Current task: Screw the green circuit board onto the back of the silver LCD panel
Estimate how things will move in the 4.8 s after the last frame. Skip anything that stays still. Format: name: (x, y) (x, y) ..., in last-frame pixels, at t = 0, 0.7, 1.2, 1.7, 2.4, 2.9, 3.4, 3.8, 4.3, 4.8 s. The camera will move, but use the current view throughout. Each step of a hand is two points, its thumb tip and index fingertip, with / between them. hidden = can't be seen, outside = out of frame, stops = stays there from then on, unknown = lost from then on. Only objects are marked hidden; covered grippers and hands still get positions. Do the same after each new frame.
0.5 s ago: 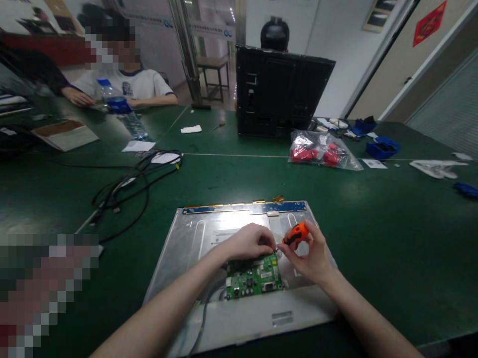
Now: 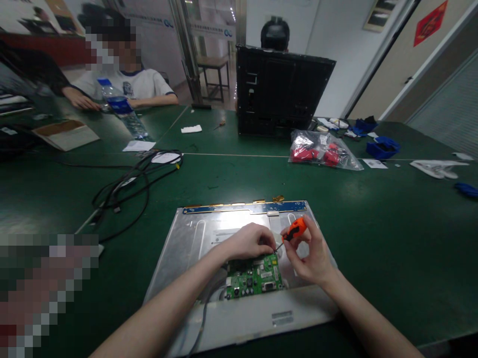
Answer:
right hand: (289, 244)/(305, 216) (290, 247)/(307, 222) (285, 246)/(305, 224) (290, 246)/(304, 217) (289, 248)/(303, 220) (286, 246)/(302, 225) (295, 246)/(304, 224) (290, 246)/(302, 229) (294, 241)/(295, 223) (278, 236)/(291, 234)

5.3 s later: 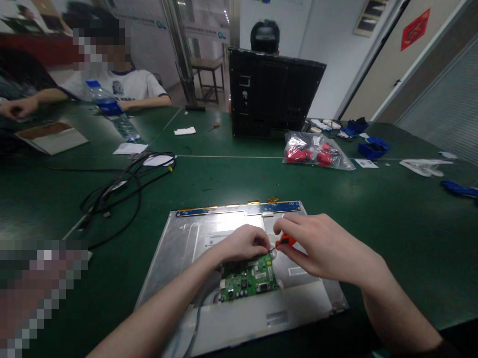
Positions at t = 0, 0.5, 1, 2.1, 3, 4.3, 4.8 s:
right hand: (283, 246)/(281, 242) (288, 244)/(282, 242) (285, 245)/(284, 243) (283, 237)/(280, 235) (281, 241)/(273, 233) stops

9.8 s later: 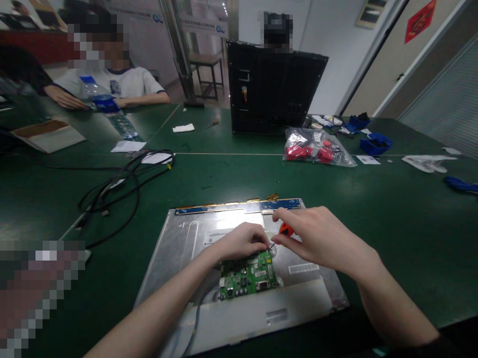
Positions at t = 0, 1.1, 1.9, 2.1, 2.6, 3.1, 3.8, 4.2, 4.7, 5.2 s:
right hand: (277, 238)/(279, 228) (286, 243)/(273, 235) (288, 240)/(277, 235) (286, 238)/(278, 233) (285, 239)/(278, 234) (280, 236)/(282, 229) (286, 239)/(279, 232) (287, 238)/(280, 233) (280, 236)/(278, 230) (276, 236)/(275, 233)

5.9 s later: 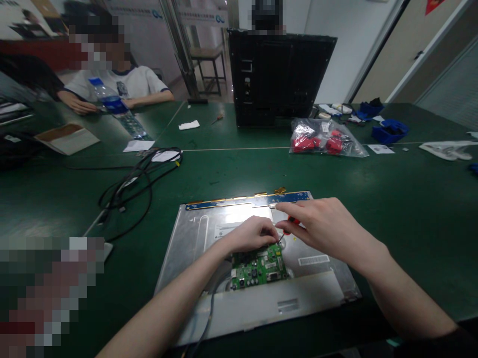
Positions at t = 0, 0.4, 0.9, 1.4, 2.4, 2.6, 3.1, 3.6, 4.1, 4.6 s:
right hand: (283, 224)/(278, 211) (290, 232)/(279, 216) (285, 227)/(291, 224) (281, 234)/(283, 220) (285, 226)/(282, 219) (291, 233)/(285, 227) (286, 228)/(281, 218) (281, 231)/(284, 217) (290, 233)/(282, 224) (285, 226)/(293, 227)

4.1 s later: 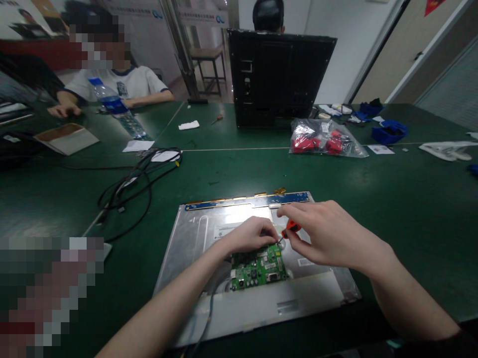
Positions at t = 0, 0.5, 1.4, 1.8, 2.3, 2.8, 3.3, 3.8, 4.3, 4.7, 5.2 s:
right hand: (290, 234)/(282, 224) (285, 227)/(293, 228) (289, 232)/(287, 229) (279, 236)/(286, 226) (285, 234)/(285, 228) (287, 228)/(282, 219) (283, 228)/(284, 223) (283, 235)/(280, 219) (288, 232)/(282, 223) (284, 228)/(285, 221) (284, 231)/(281, 219)

